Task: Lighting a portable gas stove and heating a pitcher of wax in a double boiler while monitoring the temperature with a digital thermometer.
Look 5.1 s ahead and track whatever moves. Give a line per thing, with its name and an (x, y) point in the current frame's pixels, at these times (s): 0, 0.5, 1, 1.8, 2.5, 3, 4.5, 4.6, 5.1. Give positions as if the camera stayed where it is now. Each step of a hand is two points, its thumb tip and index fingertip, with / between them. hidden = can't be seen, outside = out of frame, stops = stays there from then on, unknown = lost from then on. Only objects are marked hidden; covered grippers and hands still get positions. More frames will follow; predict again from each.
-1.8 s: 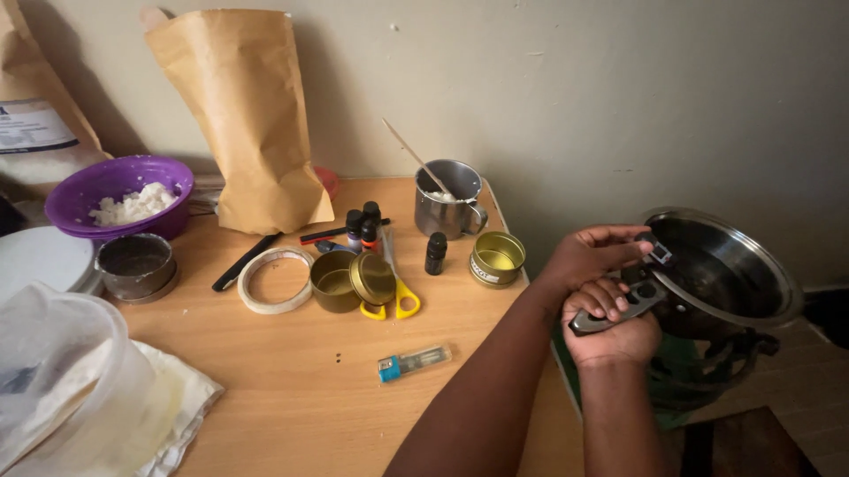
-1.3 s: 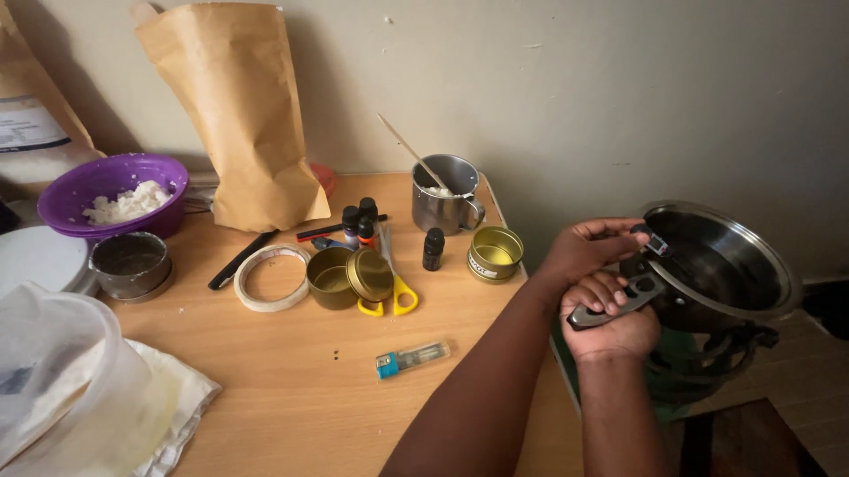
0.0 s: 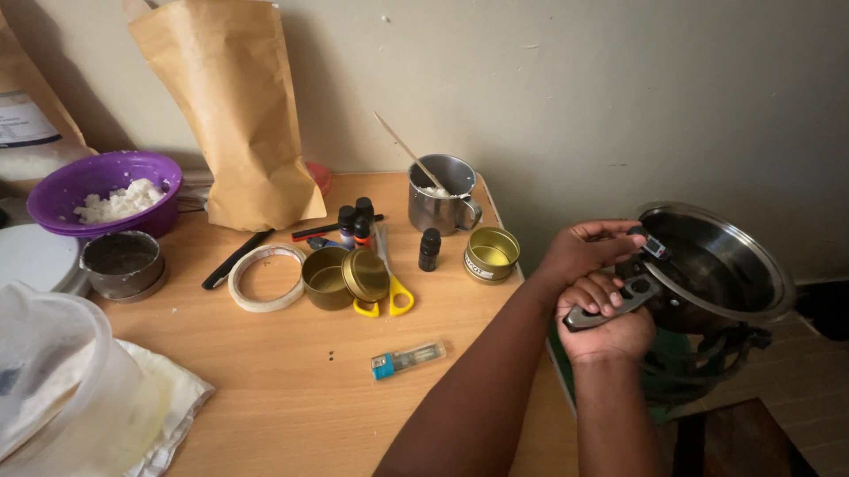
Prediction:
left hand: (641, 242)/(639, 224) (641, 241)/(639, 225) (639, 239)/(637, 223) (640, 238)/(638, 222) (640, 235)/(636, 219) (640, 234)/(635, 219) (639, 225)/(633, 210) stops

